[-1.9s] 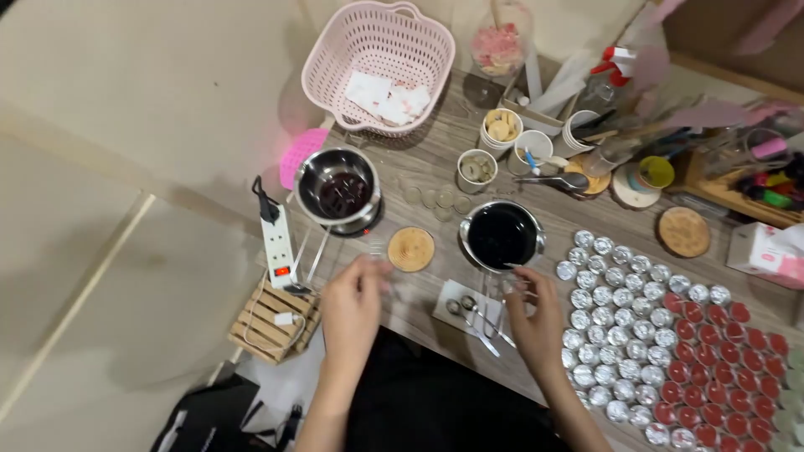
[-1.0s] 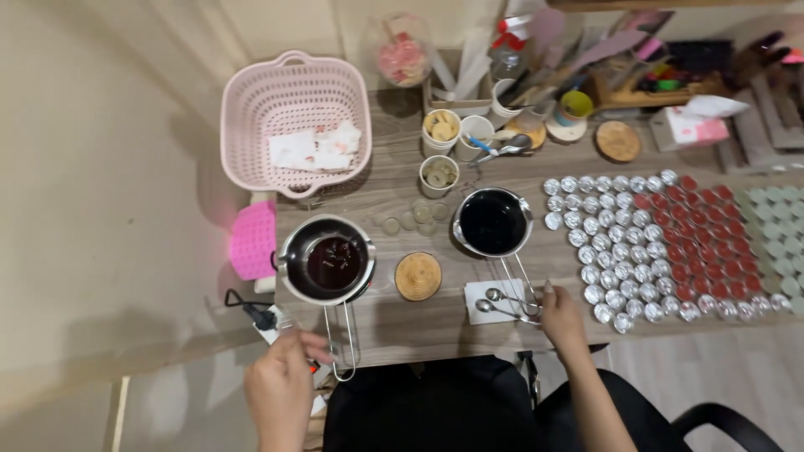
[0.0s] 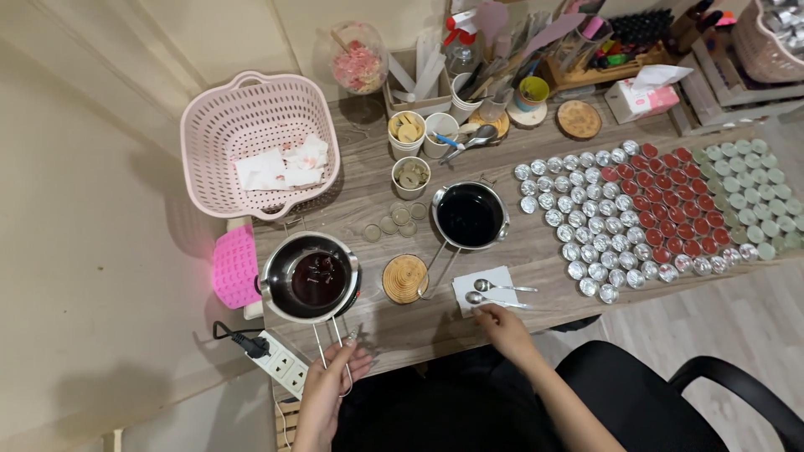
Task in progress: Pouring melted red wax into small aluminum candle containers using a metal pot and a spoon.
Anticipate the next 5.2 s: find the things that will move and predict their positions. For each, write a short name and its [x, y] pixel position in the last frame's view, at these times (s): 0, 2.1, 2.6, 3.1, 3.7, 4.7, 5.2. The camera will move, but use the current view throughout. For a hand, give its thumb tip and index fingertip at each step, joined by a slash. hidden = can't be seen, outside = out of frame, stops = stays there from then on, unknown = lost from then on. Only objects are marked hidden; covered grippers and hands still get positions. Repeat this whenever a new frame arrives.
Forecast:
steel melting pot of red wax: [309, 277] hidden [406, 213] [519, 188] [614, 184] [655, 158] [669, 143]
black tweezers: hidden [466, 82] [579, 135] [624, 207] [736, 194] [733, 218] [728, 184]
right hand: [476, 310]/[469, 312] [468, 87]/[472, 85] [615, 144]/[602, 142] [650, 220]/[640, 221] [765, 194]/[734, 189] [770, 217]/[754, 216] [760, 184]/[748, 180]

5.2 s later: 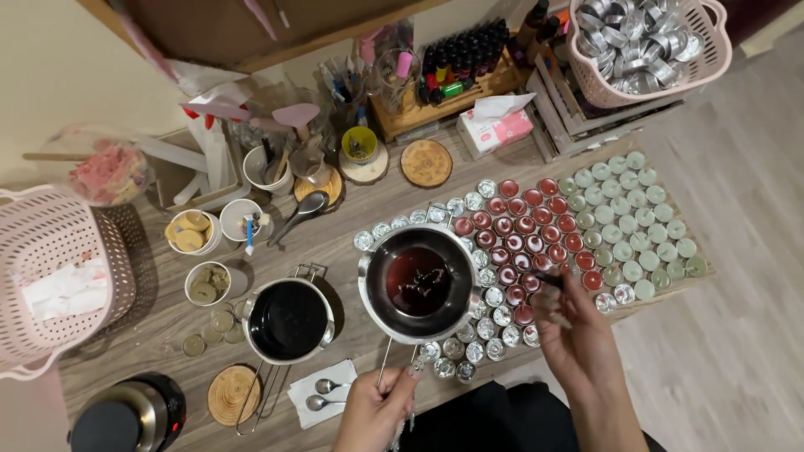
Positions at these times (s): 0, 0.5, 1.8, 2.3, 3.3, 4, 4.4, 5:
steel melting pot of red wax: [418, 282] [454, 259] [476, 244] [472, 245] [466, 249] [456, 248] [453, 251] [450, 253]
black tweezers: [546, 277] [519, 262] [531, 243] [518, 237] [512, 238] [502, 241] [487, 231] [486, 234]
left hand: [414, 372]/[407, 407] [450, 345]/[444, 377] [477, 325]/[471, 357] [474, 328]/[468, 362] [470, 331]/[464, 367] [460, 335]/[455, 368] [460, 336]/[455, 371] [457, 336]/[452, 375]
right hand: [579, 277]/[565, 274] [513, 266]/[522, 263] [526, 238]/[532, 244] [518, 239]/[525, 234] [514, 238]/[520, 231] [503, 243]/[507, 236] [483, 234]/[492, 227] [486, 235]/[494, 230]

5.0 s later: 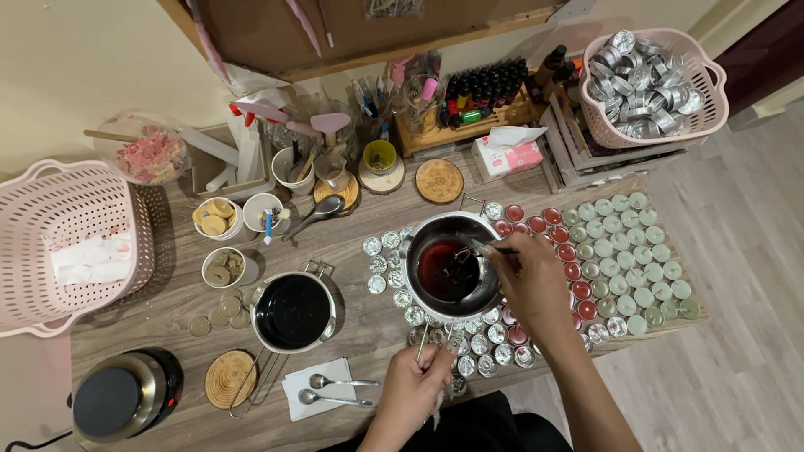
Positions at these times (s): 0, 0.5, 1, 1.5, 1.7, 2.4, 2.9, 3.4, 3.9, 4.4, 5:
steel melting pot of red wax: [454, 266] [452, 265] [443, 265] [428, 265] [423, 265] [414, 274] [431, 306] [444, 314] [435, 283] [430, 276] [424, 265]
black tweezers: [490, 251] [483, 256] [475, 250] [461, 250] [460, 252] [451, 276] [483, 316] [503, 294] [495, 269] [490, 259] [487, 244]
left hand: [453, 346]/[445, 383] [453, 347]/[446, 384] [446, 348]/[440, 382] [434, 346]/[430, 381] [430, 342]/[427, 376] [429, 345]/[429, 374] [449, 375]/[451, 398] [462, 375]/[465, 400] [455, 340]/[458, 367] [447, 334]/[449, 360] [439, 319]/[438, 346]
right hand: [489, 253]/[498, 248] [479, 254]/[480, 252] [468, 251]/[475, 250] [451, 253]/[462, 254] [450, 250]/[462, 255] [444, 278]/[452, 272] [476, 318]/[486, 316] [499, 293]/[510, 299] [487, 268]/[492, 273] [484, 256]/[490, 265] [479, 240]/[486, 248]

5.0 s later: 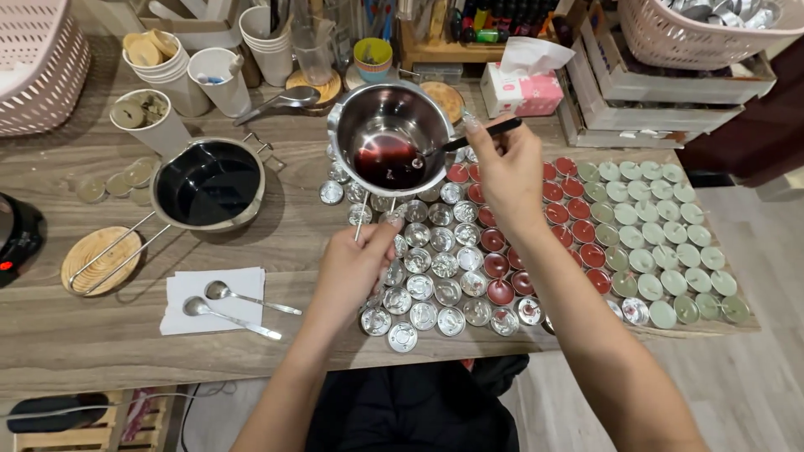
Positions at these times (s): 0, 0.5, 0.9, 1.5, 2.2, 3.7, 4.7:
steel melting pot of red wax: [391, 138] [394, 133] [389, 128] [385, 125] [387, 120] [422, 129] [378, 129]
black tweezers: [477, 136] [483, 125] [486, 107] [535, 100] [530, 126] [555, 81] [479, 102]
left hand: [396, 222]/[386, 260] [398, 222]/[397, 249] [396, 215]/[393, 245] [393, 203]/[388, 237] [392, 204]/[387, 237] [420, 207]/[412, 238] [382, 211]/[382, 243]
right hand: [468, 125]/[476, 145] [477, 113]/[479, 127] [482, 94]/[482, 111] [532, 86]/[531, 100] [525, 116]/[534, 133] [548, 69]/[557, 91] [479, 90]/[484, 95]

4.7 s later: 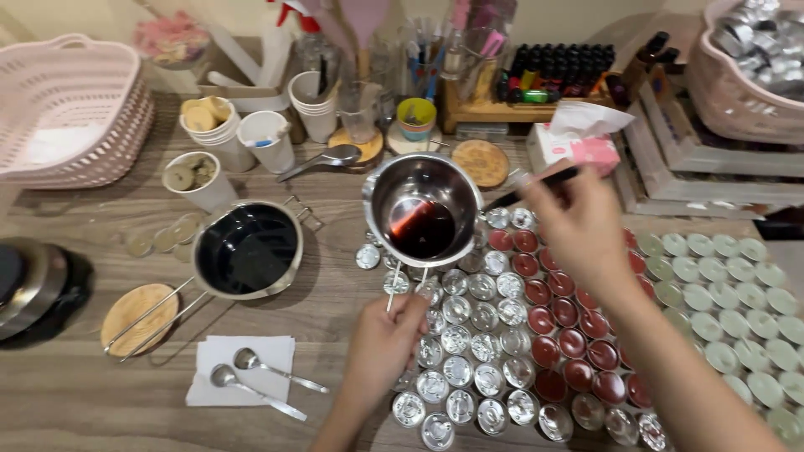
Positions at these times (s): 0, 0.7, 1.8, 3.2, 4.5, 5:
steel melting pot of red wax: [422, 210] [416, 206] [395, 199] [409, 208] [373, 204] [378, 205]
black tweezers: [530, 188] [445, 204] [509, 187] [456, 192] [467, 216] [479, 174]
left hand: [423, 296]/[421, 331] [421, 293]/[418, 329] [403, 282]/[399, 318] [412, 296]/[413, 327] [382, 287]/[381, 321] [385, 289]/[385, 322]
right hand: [531, 178]/[536, 181] [432, 206]/[448, 209] [502, 179]/[520, 193] [445, 188]/[466, 195] [459, 219]/[471, 217] [483, 159]/[489, 177]

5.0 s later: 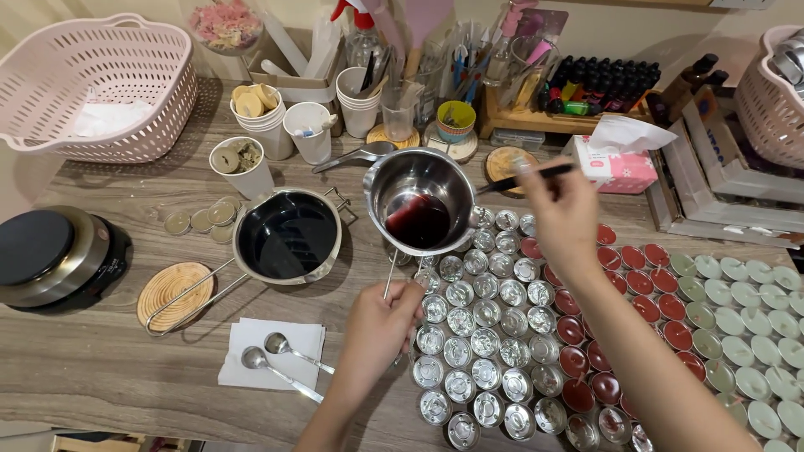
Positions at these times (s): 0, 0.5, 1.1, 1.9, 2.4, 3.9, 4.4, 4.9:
steel melting pot of red wax: [421, 201] [429, 205] [431, 206] [397, 206] [397, 204] [402, 208] [386, 219] [383, 210]
black tweezers: [525, 178] [456, 188] [468, 183] [492, 172] [483, 186] [449, 172] [476, 172] [467, 188]
left hand: [420, 285]/[418, 317] [428, 293]/[425, 325] [430, 295]/[428, 325] [406, 285]/[403, 320] [405, 283]/[399, 320] [407, 288]/[405, 323] [385, 306]/[379, 337] [377, 298]/[371, 330]
right hand: [532, 163]/[534, 183] [446, 187]/[464, 183] [456, 180]/[473, 184] [478, 165]/[502, 177] [473, 183]/[490, 198] [441, 168]/[453, 169] [469, 162]/[484, 170] [462, 180]/[473, 189]

